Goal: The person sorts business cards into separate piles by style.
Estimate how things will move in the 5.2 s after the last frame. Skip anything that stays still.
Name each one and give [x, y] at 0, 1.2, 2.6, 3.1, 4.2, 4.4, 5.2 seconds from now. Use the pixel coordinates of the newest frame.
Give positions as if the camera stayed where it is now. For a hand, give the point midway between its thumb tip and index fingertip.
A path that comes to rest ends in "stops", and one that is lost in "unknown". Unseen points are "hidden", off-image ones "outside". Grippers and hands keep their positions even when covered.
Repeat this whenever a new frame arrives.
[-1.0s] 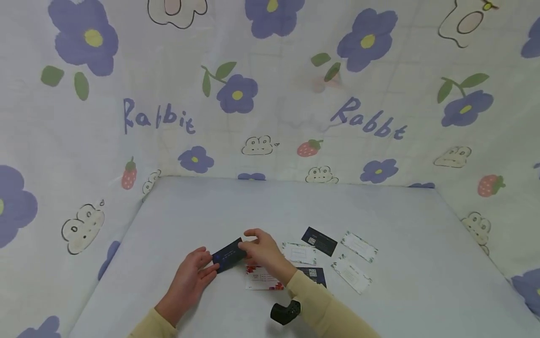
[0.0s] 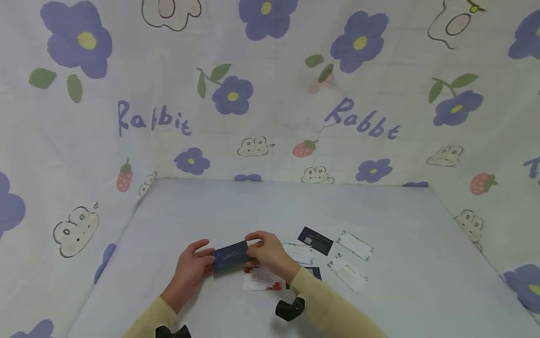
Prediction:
navy business card with blue dot: [231, 255] [303, 274] stops
left hand: [220, 242] [290, 246] [286, 246] [275, 237] [275, 239] [278, 237] [301, 214]
right hand: [252, 238] [318, 257] [321, 257] [315, 266] [320, 262] [326, 255] [340, 235]

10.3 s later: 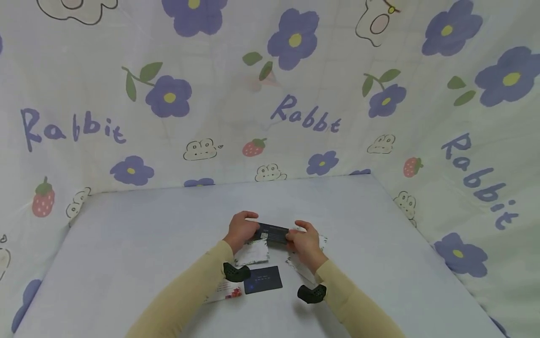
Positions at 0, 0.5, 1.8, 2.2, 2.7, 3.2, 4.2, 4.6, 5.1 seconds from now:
black business card with QR code: [273, 233] [272, 230] [258, 272] [256, 276] [253, 279] [261, 283] stops
left hand: [263, 216] [263, 212] [250, 249] [250, 246] [249, 245] [235, 236] [226, 230] [243, 227] [283, 230]
right hand: [293, 223] [293, 219] [282, 251] [281, 253] [282, 253] [304, 239] [339, 247] [338, 248] [335, 254]

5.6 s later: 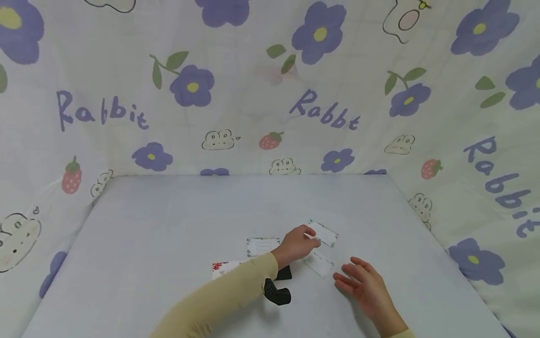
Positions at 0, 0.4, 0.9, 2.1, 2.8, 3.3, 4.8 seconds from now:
white business card with green leaf corners: [318, 261] [320, 263] [319, 261] [312, 266] [312, 266] [307, 268] [307, 268]
left hand: [317, 232] [318, 233] [312, 228] [306, 241] [305, 240] [296, 234] [184, 224]
right hand: [347, 251] [343, 249] [344, 246] [332, 240] [331, 240] [333, 238] [334, 225]

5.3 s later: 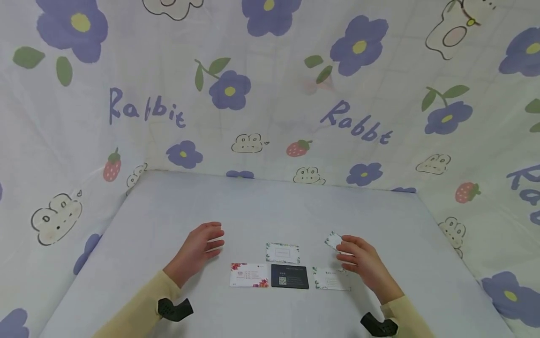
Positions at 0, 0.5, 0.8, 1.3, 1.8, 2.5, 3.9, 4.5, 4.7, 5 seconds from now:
white business card with green leaf border: [283, 253] [283, 253] [283, 253] [284, 253] [287, 251] [326, 264] [333, 278] stops
left hand: [228, 222] [264, 225] [271, 226] [272, 226] [275, 223] [312, 237] [323, 250] [309, 242] [294, 238] [262, 233]
right hand: [339, 234] [312, 232] [307, 231] [307, 231] [310, 230] [346, 240] [351, 252] [351, 247] [349, 246] [346, 245]

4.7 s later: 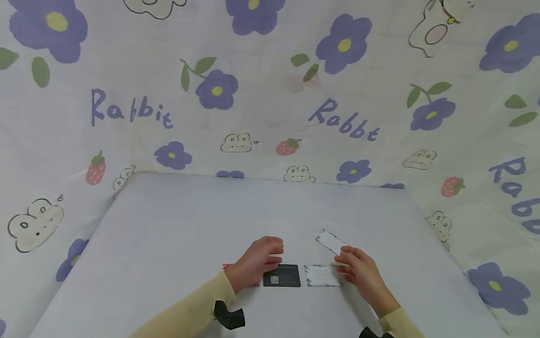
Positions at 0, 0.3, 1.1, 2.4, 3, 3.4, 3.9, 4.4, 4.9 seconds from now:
white business card with green leaf border: [332, 242] [332, 242] [332, 242] [334, 243] [334, 244] [334, 244] [332, 248] [331, 260] [328, 269]
left hand: [285, 237] [253, 233] [222, 232] [322, 219] [325, 220] [324, 219] [316, 222] [314, 237] [311, 250]
right hand: [339, 244] [337, 243] [338, 241] [358, 235] [354, 234] [355, 234] [353, 236] [352, 243] [348, 249]

